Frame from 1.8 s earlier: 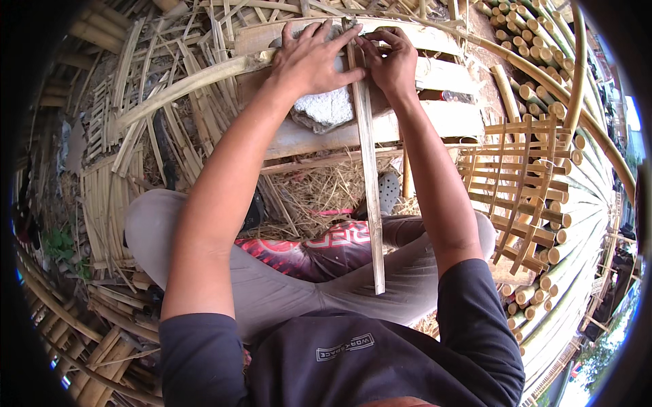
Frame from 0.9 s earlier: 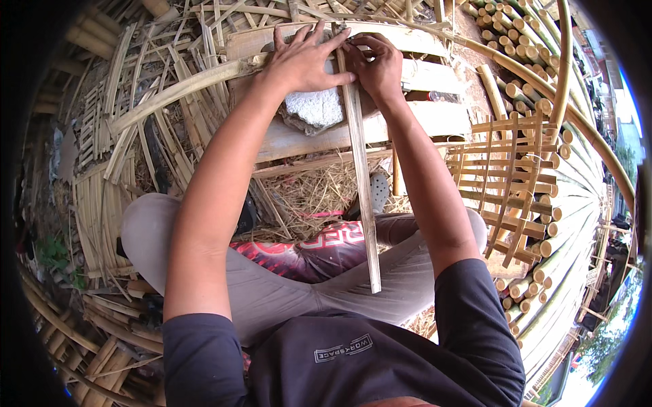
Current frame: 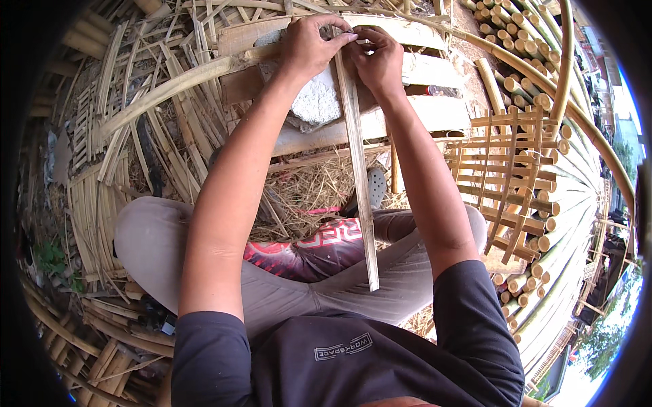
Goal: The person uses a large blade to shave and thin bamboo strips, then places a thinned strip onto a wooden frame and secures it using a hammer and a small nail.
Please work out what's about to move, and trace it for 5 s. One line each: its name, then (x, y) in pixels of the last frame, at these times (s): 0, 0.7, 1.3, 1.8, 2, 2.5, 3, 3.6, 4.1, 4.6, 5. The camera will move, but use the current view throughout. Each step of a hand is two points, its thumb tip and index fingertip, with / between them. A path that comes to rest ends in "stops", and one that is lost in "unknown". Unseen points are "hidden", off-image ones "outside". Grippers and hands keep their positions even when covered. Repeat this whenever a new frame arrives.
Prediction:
hammer with wooden handle: (395, 163) (395, 163) (395, 163) (395, 163) (395, 163) (395, 163) (395, 163) (395, 132) (426, 112) (426, 62) (423, 54)
right hand: (349, 42)/(351, 32) (342, 47)/(347, 34) (340, 72)/(357, 35) (339, 71)/(355, 35) (337, 72)/(353, 33) (339, 72)/(356, 34) (368, 53)/(383, 33) (392, 138)/(410, 118) (418, 113)/(426, 117) (435, 77)/(440, 88) (426, 70)/(433, 80)

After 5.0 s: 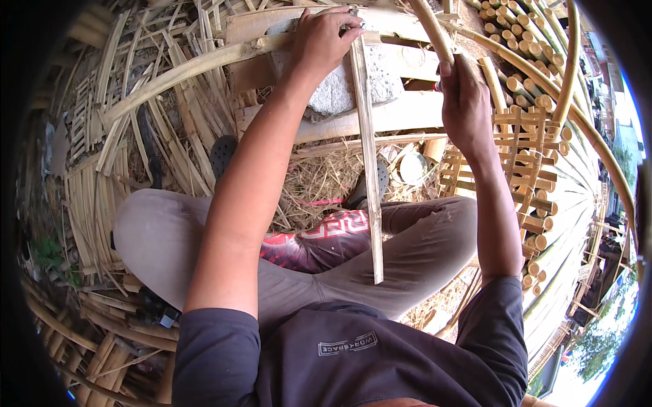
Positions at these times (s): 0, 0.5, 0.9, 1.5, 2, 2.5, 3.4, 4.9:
hammer with wooden handle: (443, 53) (431, 55) (414, 72) (412, 72) (416, 73) (409, 100) (424, 86) (414, 95)
right hand: (438, 67)/(444, 77) (435, 68)/(441, 82) (417, 79)/(426, 91) (416, 80)/(425, 94) (415, 80)/(424, 95) (371, 115)/(398, 117) (411, 90)/(411, 103) (381, 104)/(399, 112)

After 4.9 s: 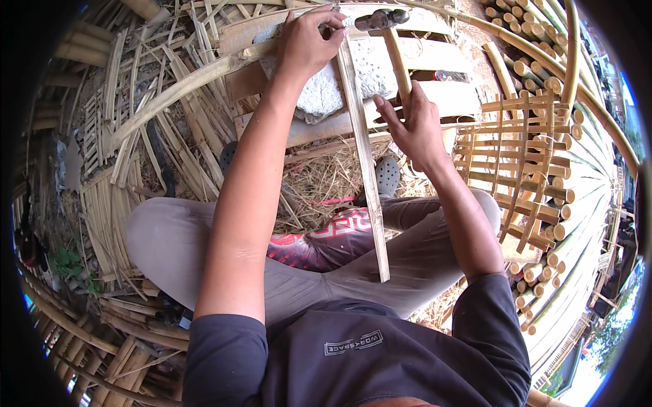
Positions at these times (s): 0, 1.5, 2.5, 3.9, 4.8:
hammer with wooden handle: (403, 85) (393, 96) (397, 103) stops
left hand: (346, 30)/(339, 30) (288, 22)/(271, 28) (296, 22)/(283, 29) (300, 23)/(293, 13) (354, 73)/(350, 15)
right hand: (377, 98)/(397, 104) (357, 113)/(381, 109) (359, 115)/(385, 110) (357, 118)/(379, 116) (357, 114)/(380, 115)

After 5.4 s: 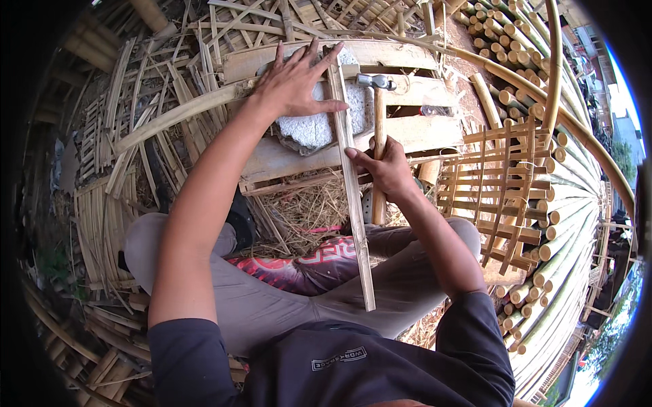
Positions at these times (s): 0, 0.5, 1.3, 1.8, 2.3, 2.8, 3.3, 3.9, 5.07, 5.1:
hammer with wooden handle: (380, 140) (382, 141) (383, 140) (387, 142) (387, 141) (387, 144) (386, 142) (404, 138) (392, 99) (396, 95)
right hand: (347, 151)/(361, 151) (350, 149)/(363, 151) (349, 148)/(366, 152) (353, 145)/(371, 147) (353, 146)/(373, 144) (353, 144)/(373, 148) (352, 146)/(370, 146) (392, 124)/(387, 139) (388, 104)/(397, 115) (391, 102)/(399, 114)

